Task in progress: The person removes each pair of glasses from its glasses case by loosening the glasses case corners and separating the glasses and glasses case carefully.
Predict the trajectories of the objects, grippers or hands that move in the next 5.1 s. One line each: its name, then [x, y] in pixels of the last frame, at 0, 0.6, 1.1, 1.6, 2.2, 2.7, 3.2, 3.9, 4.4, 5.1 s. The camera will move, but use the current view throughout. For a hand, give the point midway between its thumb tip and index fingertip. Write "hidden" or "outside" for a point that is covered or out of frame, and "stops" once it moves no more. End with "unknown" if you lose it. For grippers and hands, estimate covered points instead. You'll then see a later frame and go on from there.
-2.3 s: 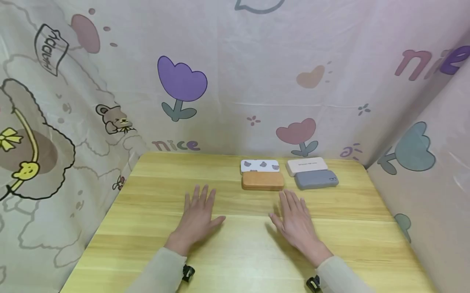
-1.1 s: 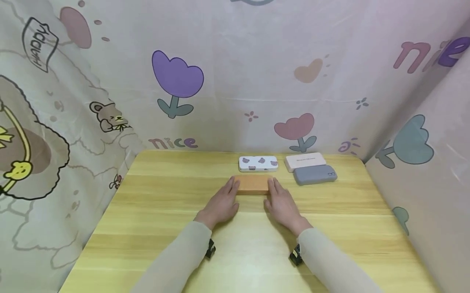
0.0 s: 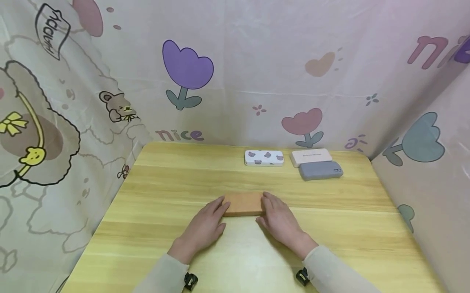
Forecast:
right hand: [256, 211] [255, 211] [250, 209] [249, 206] [249, 206] [252, 189] [253, 190] [245, 205] stops

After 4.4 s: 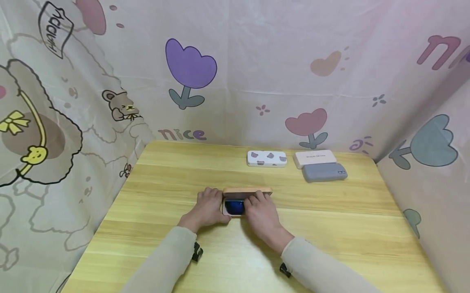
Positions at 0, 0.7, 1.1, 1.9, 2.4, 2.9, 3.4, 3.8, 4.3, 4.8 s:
blue-lens sunglasses: [246, 207] [247, 207] [251, 205] [305, 206] [329, 207] [347, 204] [364, 200] [367, 201] [365, 200] [362, 200]
right hand: [245, 207] [246, 206] [249, 206] [303, 206] [326, 204] [345, 202] [364, 200] [368, 200] [365, 200] [349, 192]

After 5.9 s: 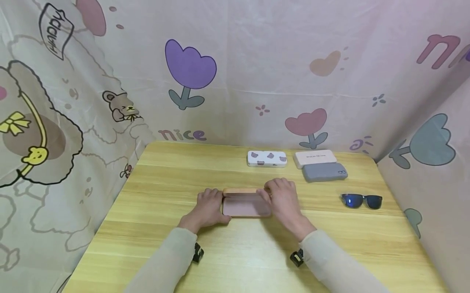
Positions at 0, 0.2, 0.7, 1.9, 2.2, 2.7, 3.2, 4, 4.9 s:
right hand: [257, 192] [257, 193] [256, 194] [256, 197] [256, 197] [256, 199] [256, 202] [257, 212] [253, 219]

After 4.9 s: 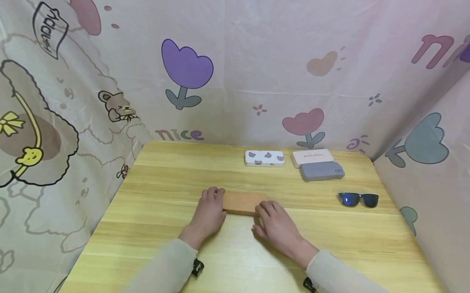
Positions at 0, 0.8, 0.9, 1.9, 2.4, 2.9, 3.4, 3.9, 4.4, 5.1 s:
orange glasses case: [244, 203] [236, 199] [235, 197] [215, 182] [191, 175] [173, 169] stops
white glasses case with purple pattern: [264, 158] [264, 158] [264, 158] [264, 158] [264, 158] [264, 158] [264, 158] [264, 158] [264, 162] [260, 179]
left hand: [219, 202] [234, 209] [233, 207] [219, 194] [195, 184] [174, 177] [171, 175] [175, 174] [179, 172] [208, 183]
right hand: [251, 219] [246, 213] [245, 211] [232, 200] [246, 199] [260, 194] [272, 177] [268, 164] [267, 172] [263, 191]

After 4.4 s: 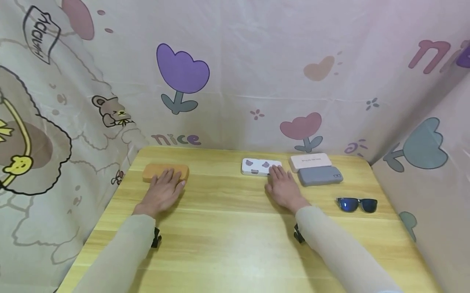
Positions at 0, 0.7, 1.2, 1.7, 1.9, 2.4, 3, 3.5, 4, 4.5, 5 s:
white glasses case with purple pattern: [261, 167] [258, 184] [251, 201] [249, 214] stops
left hand: [175, 177] [205, 189] [227, 203] [227, 214] [225, 217] stops
right hand: [265, 176] [261, 196] [256, 214] [253, 226] [254, 222] stops

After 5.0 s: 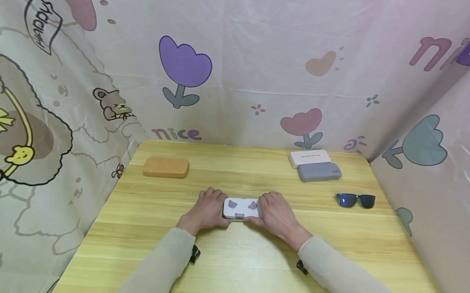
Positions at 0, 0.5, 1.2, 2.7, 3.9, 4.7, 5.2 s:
right hand: [251, 215] [252, 215] [252, 214] [263, 193] [265, 208] [247, 209] [244, 206]

